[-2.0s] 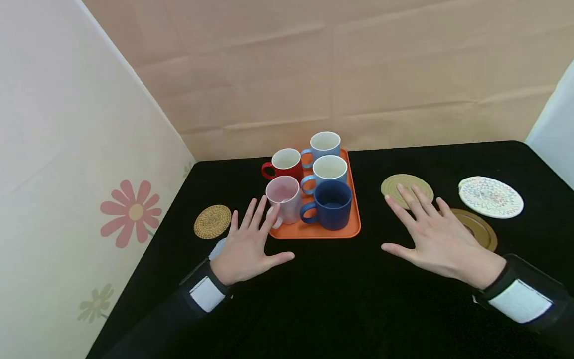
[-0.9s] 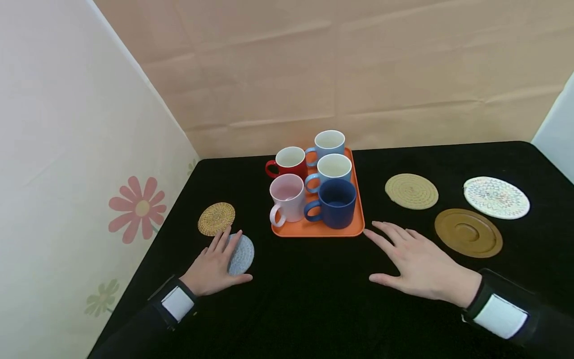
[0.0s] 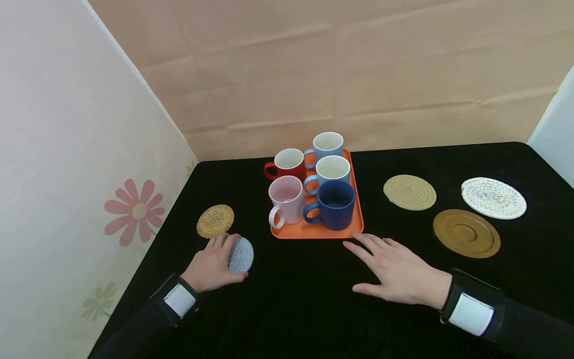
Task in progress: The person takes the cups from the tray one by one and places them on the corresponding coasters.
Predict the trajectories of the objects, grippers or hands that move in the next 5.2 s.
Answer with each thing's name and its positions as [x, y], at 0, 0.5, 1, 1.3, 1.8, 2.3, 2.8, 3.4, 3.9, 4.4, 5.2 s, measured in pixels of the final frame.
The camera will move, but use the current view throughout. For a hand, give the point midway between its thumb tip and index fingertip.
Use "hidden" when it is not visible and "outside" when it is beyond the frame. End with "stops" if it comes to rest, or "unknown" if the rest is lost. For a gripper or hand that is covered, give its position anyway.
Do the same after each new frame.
blue-grey woven coaster: [233, 256] [239, 258] [252, 263] [261, 266] [275, 270] [282, 270] [281, 271] [285, 269] [291, 269] stops
left hand: [246, 257] [252, 262] [266, 268] [276, 272] [290, 277] [296, 276] [281, 277] [283, 275] [290, 275] [293, 273] [284, 274]
right hand: [354, 268] [353, 268] [343, 270] [335, 272] unknown

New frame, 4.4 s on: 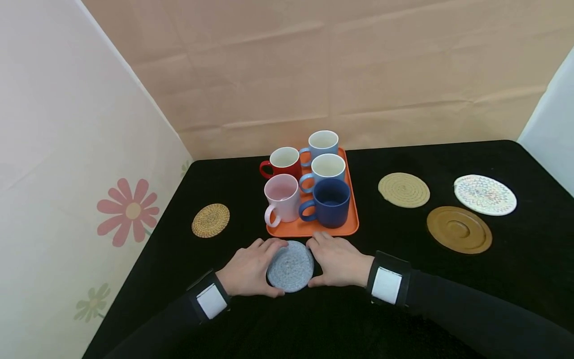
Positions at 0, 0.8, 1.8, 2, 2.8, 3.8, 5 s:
brown wooden coaster: [459, 229] [459, 229] [459, 229] [459, 229] [459, 229] [459, 230] [424, 241]
left hand: [289, 271] [280, 272] [281, 269] [286, 261] [342, 258] [344, 259] [327, 262]
right hand: [312, 272] [309, 273] [320, 269] [337, 267] [393, 245] [452, 228] [415, 246]

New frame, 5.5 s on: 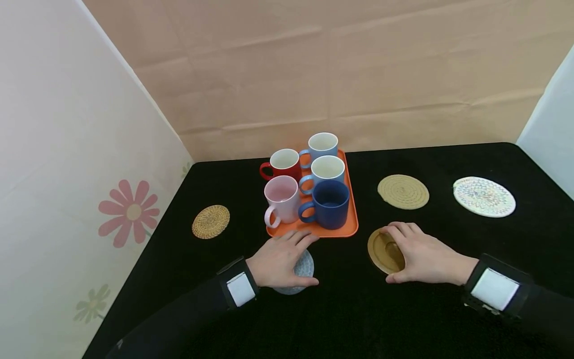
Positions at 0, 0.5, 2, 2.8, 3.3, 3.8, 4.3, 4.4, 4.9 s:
brown wooden coaster: [396, 251] [377, 259] [347, 270] stops
left hand: [324, 261] [321, 261] [333, 269] [333, 268] [348, 258] [393, 249] [402, 236] stops
right hand: [390, 257] [370, 265] [340, 281] [342, 280] [379, 241] [406, 195] [400, 187] stops

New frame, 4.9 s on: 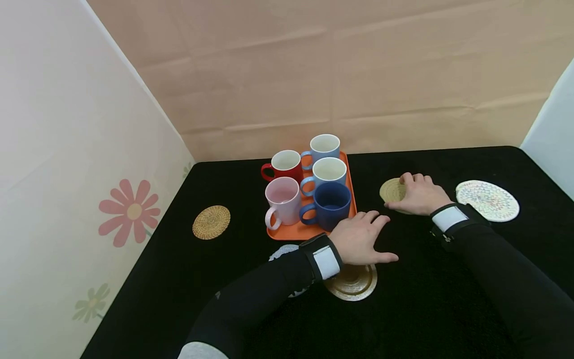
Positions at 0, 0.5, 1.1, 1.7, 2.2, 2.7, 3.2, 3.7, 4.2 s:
tan spiral rope coaster: [404, 194] [407, 205] [413, 221] [415, 234] [417, 243] [418, 251] [418, 260] [419, 269] [419, 273]
left hand: [401, 239] [399, 236] [403, 243] [405, 252] [403, 265] [401, 276] [399, 287] unknown
right hand: [402, 193] [403, 206] [409, 225] [409, 240] [410, 249] [410, 259] [411, 270] [411, 280] [410, 283]

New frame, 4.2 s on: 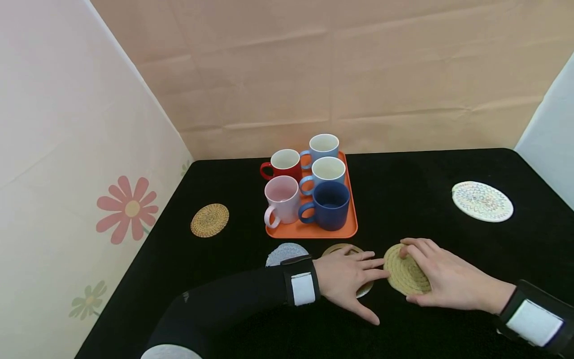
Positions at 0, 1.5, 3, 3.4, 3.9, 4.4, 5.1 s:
white speckled woven coaster: [483, 201] [483, 201] [482, 201] [481, 204] [473, 214] [468, 229] [474, 250]
left hand: [392, 300] [389, 261] [419, 236] [415, 238] [419, 241] [450, 248] [459, 263]
right hand: [407, 281] [420, 236] [481, 194] [479, 196] [469, 207] [459, 224] [463, 250]

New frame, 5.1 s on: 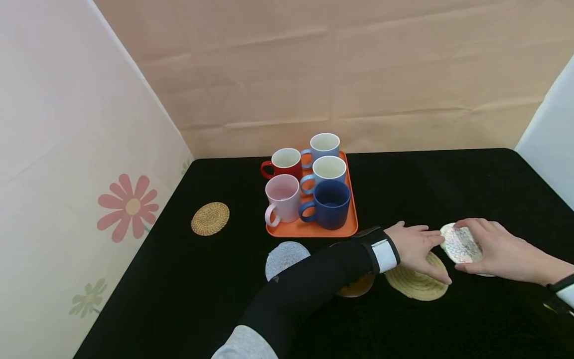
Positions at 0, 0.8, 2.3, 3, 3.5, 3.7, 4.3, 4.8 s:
white speckled woven coaster: [474, 249] [483, 262] [487, 270] stops
left hand: [458, 262] [463, 274] unknown
right hand: [463, 249] [472, 263] [477, 272] [443, 256] [393, 263] [377, 267] [353, 276] [325, 274]

